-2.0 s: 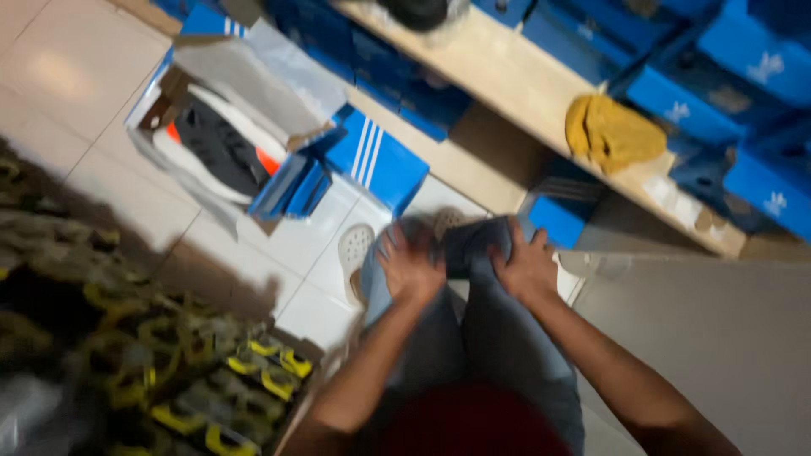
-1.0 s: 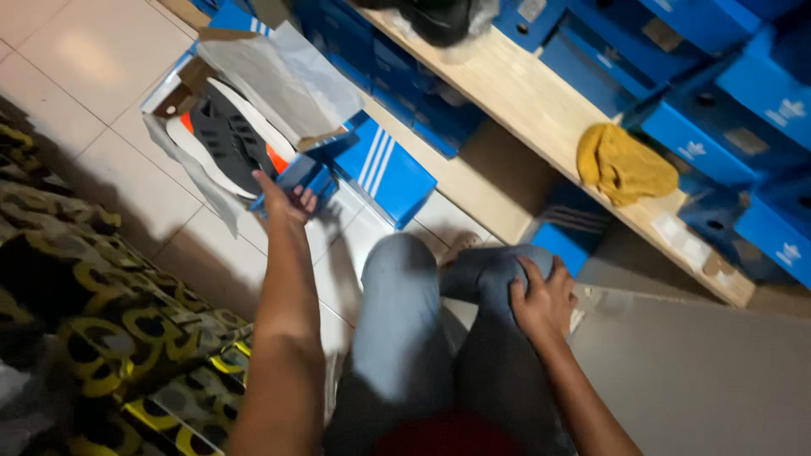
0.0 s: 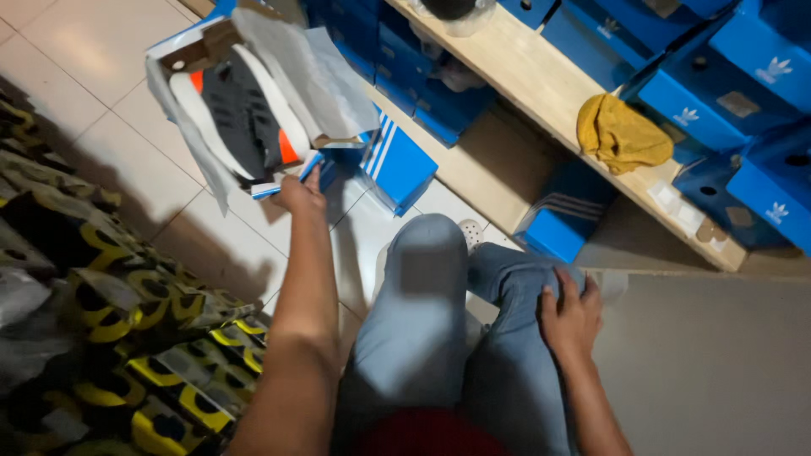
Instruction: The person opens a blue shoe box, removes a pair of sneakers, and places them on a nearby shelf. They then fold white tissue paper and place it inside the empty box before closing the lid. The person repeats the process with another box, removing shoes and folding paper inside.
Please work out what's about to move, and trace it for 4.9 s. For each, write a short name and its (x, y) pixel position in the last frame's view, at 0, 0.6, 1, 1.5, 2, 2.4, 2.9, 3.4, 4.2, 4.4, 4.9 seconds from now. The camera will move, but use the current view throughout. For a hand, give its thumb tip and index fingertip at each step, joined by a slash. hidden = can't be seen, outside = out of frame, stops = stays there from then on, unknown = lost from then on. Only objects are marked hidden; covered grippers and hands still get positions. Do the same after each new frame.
blue shoe box with sneakers: (247, 114) (371, 174) (445, 254) (530, 319) (535, 320) (528, 358) (539, 360) (527, 359) (520, 358) (523, 356) (526, 351)
white tissue paper: (307, 76) (451, 159) (544, 250) (639, 350) (640, 359) (632, 374) (661, 404) (626, 400) (609, 416) (606, 422) (615, 380)
left hand: (287, 175)/(271, 185) (400, 289)/(368, 272) (447, 392)/(424, 363) outside (532, 180)/(527, 172) (530, 270)/(541, 222) (575, 244)/(558, 251) (574, 240)/(547, 245) (566, 225)/(543, 230) (576, 255)/(545, 251) (542, 248)/(570, 243)
right hand: (549, 295)/(561, 276) (489, 160)/(487, 157) (544, 264)/(535, 249) (647, 368)/(647, 342) (656, 385)/(657, 362) (640, 392)/(644, 362) (721, 340)/(765, 321) (634, 276)/(636, 274) (589, 273)/(596, 274) (583, 261)/(595, 265) (642, 246)/(622, 231)

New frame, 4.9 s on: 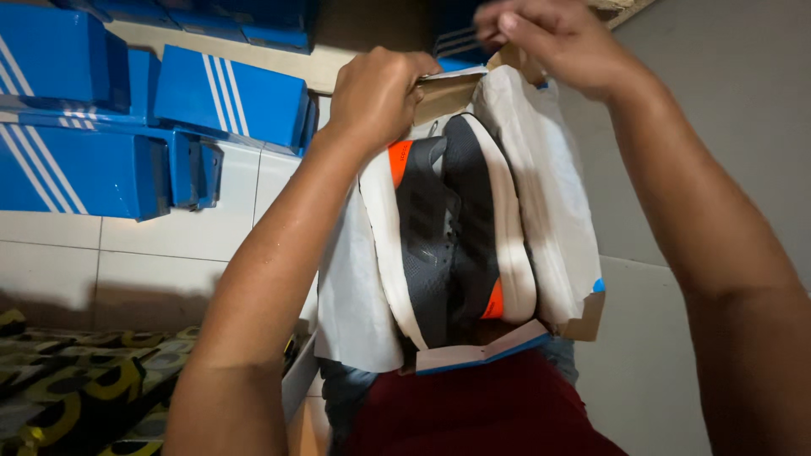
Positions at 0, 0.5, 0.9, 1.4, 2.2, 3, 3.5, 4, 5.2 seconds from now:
blue shoe box with sneakers: (450, 222) (450, 223) (446, 221) (442, 232) (447, 229) (443, 226) (444, 228) (450, 239) (459, 236)
white tissue paper: (545, 196) (552, 209) (552, 212) (541, 223) (534, 196) (635, 216) (610, 218) (604, 187) (357, 245)
left hand: (416, 101)/(440, 76) (429, 146)/(417, 92) (417, 110)/(396, 114) (395, 124)/(371, 124) (386, 103)/(392, 111) (397, 104)/(400, 99) (396, 101)/(405, 99) (436, 119)/(435, 131) (302, 184)/(312, 169)
right hand: (504, 28)/(480, 26) (468, 101)/(465, 91) (476, 106)/(473, 90) (443, 107)/(433, 106) (553, 178)/(550, 187) (650, 170)/(629, 145) (571, 189)/(560, 161) unknown

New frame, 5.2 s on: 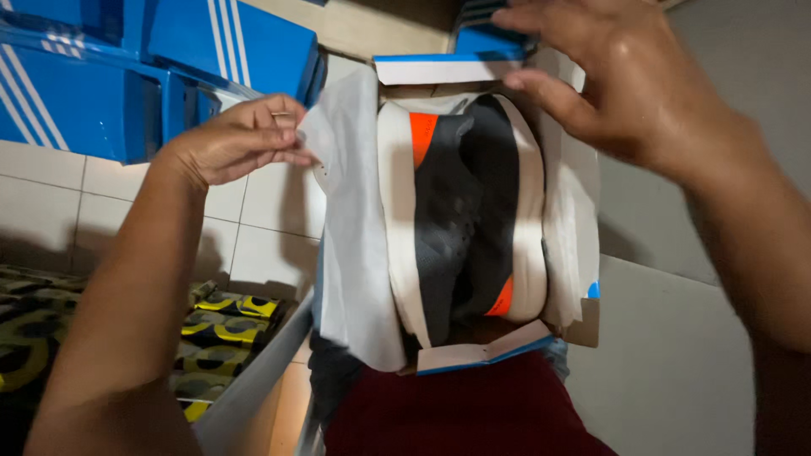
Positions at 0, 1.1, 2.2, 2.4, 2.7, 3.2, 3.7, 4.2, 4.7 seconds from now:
white tissue paper: (352, 215) (464, 238) (475, 216) (476, 213) (477, 215) (474, 216) (477, 215) (471, 221) (472, 223)
left hand: (299, 141)/(312, 127) (561, 106)/(583, 99) (530, 73)/(511, 82) (524, 76)/(507, 80) (524, 89)/(538, 70) (504, 204)/(538, 170) (511, 165)/(520, 173) (496, 159)/(515, 172) (478, 153)/(498, 165)
right hand: (511, 84)/(503, 17) (514, 356)/(501, 313) (552, 301)/(567, 267) (552, 300)/(569, 276) (549, 300)/(544, 275) (552, 299)/(541, 285) (548, 301)/(539, 286) (545, 303)/(534, 288) (545, 301)/(531, 288)

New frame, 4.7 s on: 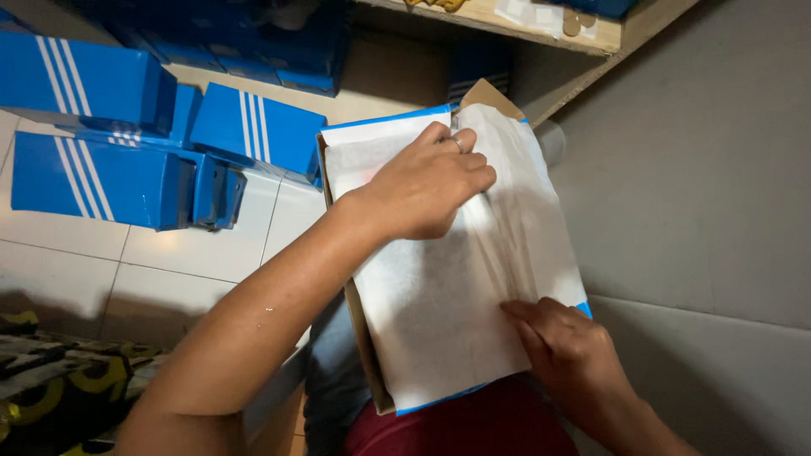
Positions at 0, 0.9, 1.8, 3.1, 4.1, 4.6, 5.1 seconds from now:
white tissue paper: (450, 260) (452, 268) (446, 263) (438, 267) (563, 229) (410, 239) (388, 266)
left hand: (442, 193)/(461, 202) (435, 167)/(445, 170) (440, 192)/(463, 202) (493, 213)/(482, 226) (431, 142)/(446, 143) (319, 43)/(380, 65) (307, 175)/(322, 115)
right hand: (521, 329)/(508, 317) (519, 334)/(507, 318) (516, 330)/(502, 318) (494, 364)/(487, 300) (642, 215)/(653, 220) (481, 355)/(410, 252) (485, 267)/(472, 252)

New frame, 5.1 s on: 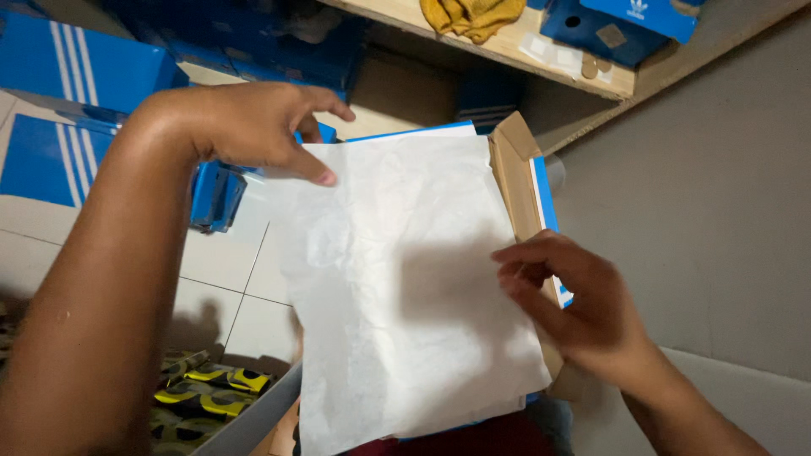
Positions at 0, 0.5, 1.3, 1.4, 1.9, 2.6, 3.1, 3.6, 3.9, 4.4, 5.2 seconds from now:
white tissue paper: (405, 285) (388, 261) (445, 255) (445, 256) (430, 248) (432, 259) (436, 264) (433, 270) (433, 272) (437, 261) (424, 252)
left hand: (336, 187)/(352, 128) (312, 147)/(345, 107) (366, 124)/(372, 96) (375, 122)/(379, 92) (373, 131)/(369, 99) (368, 138)/(335, 136) (365, 179)/(355, 145) (346, 195)/(366, 138) (356, 197)/(354, 132) (345, 203)/(361, 154) (425, 453)/(546, 331)
right hand: (508, 294)/(495, 278) (388, 412)/(380, 366) (496, 429)/(535, 427) (474, 433)/(508, 413) (395, 416)/(386, 422) (364, 410)/(372, 406) (361, 375)/(340, 281) (353, 347)/(376, 299) (366, 320)/(374, 299) (372, 445)/(363, 422) (469, 437)/(454, 420)

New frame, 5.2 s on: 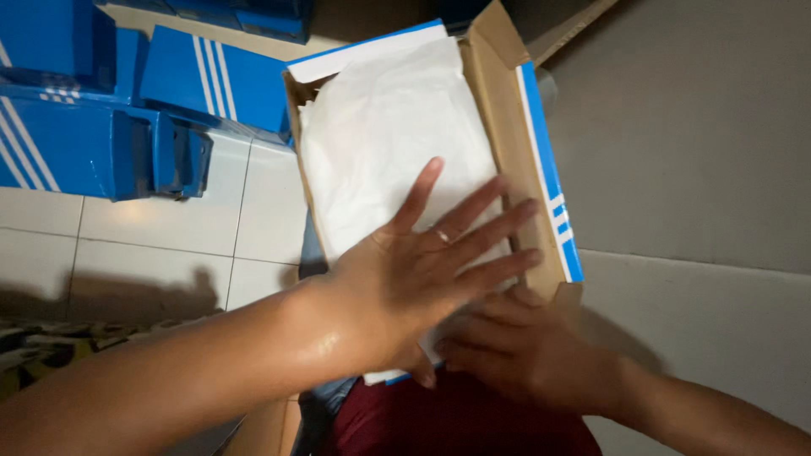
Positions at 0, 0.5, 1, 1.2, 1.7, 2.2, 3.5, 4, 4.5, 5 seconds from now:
blue shoe box with sneakers: (412, 203) (414, 220) (418, 222) (421, 223) (448, 224) (459, 219) (419, 209) (421, 208) (441, 211) (434, 220)
white tissue paper: (395, 190) (421, 230) (411, 224) (417, 226) (419, 232) (419, 232) (419, 232) (419, 232) (419, 232) (385, 282)
left hand: (423, 396)/(538, 261) (478, 241)/(512, 109) (428, 68)/(412, 78) (441, 53)/(416, 81) (413, 65)/(405, 67) (358, 83)/(387, 85) (288, 91)/(303, 45) (318, 121)/(284, 61) (343, 117)/(326, 87) (382, 250)/(352, 159)
right hand: (464, 378)/(448, 362) (585, 188)/(558, 193) (621, 178)/(571, 186) (572, 192)/(535, 205) (722, 182)/(686, 153) (612, 234)/(619, 107) (379, 301)/(396, 196) (360, 275)/(378, 191) (374, 280)/(389, 204) (394, 269)/(408, 185)

